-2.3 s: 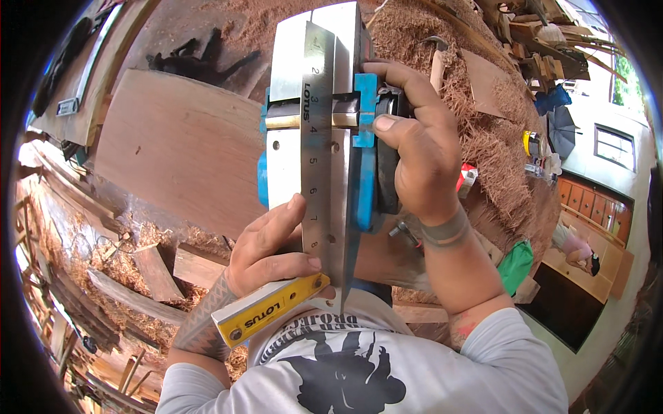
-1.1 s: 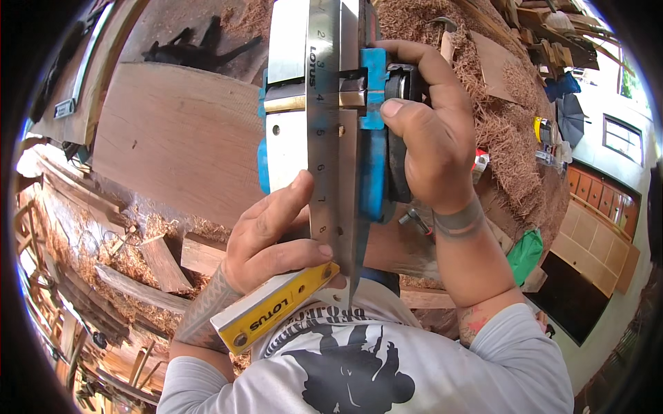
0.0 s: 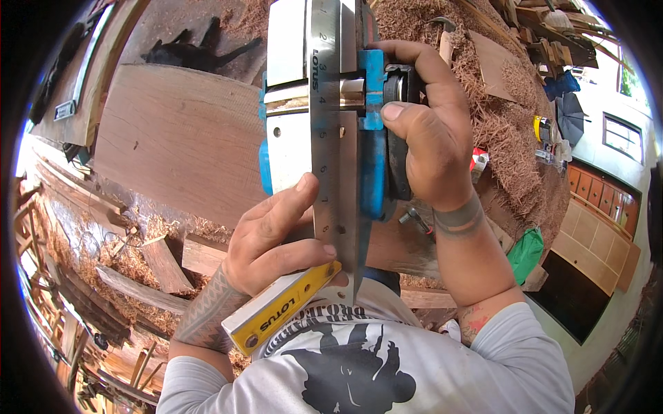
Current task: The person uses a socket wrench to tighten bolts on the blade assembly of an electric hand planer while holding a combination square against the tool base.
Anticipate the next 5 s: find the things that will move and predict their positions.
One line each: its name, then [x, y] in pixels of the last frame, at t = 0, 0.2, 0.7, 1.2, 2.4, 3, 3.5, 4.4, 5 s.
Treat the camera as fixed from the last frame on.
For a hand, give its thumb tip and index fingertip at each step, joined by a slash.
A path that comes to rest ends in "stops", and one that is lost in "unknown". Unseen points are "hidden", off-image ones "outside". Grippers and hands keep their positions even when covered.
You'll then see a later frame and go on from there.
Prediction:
left hand: [340, 281]/[330, 248] [342, 277]/[333, 248] [341, 282]/[332, 248] [342, 279]/[332, 245] [328, 272]/[334, 231] [334, 281]/[333, 242] unknown
right hand: [378, 106]/[372, 75] [384, 100]/[375, 70] [379, 97]/[379, 63] [377, 98]/[379, 65] [379, 91]/[374, 67] [381, 109]/[382, 111] [382, 107]/[382, 111] [375, 109]/[371, 105] [369, 115]/[376, 117]

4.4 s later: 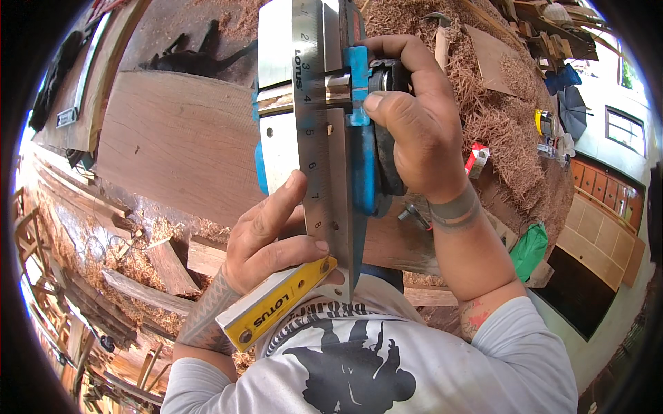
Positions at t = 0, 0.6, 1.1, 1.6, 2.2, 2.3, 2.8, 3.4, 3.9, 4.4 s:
right hand: [366, 106]/[362, 102] [360, 112]/[368, 113] [372, 104]/[368, 107] [368, 106]/[367, 106] [360, 109]/[361, 105] [357, 110]/[360, 107] [357, 108]/[354, 100] [358, 102]/[355, 77] [360, 97]/[358, 69] [358, 99]/[353, 89]

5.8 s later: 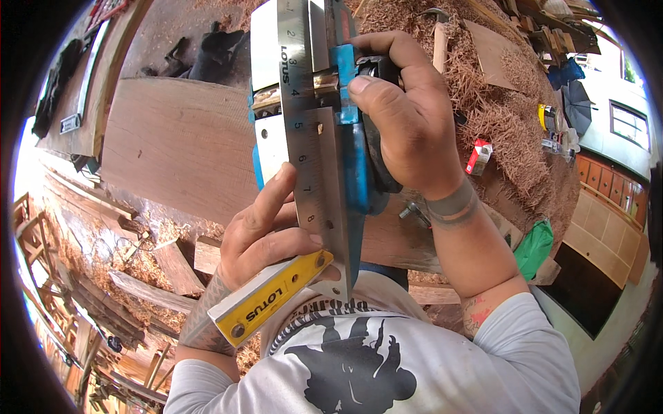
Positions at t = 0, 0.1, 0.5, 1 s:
blue electric hand planer: [308, 125] [308, 126] [304, 138] [321, 141]
steel square with yellow handle: [309, 187] [308, 188] [247, 174] [258, 121]
metal socket wrench: [414, 211] [414, 211] [414, 211] [444, 213]
left hand: [335, 275]/[322, 240] [335, 275]/[322, 240] [323, 240]/[293, 223] [328, 168]/[301, 151]
right hand: [355, 86]/[351, 63] [356, 85]/[351, 64] [422, 207]/[438, 183] [437, 231]/[434, 219]

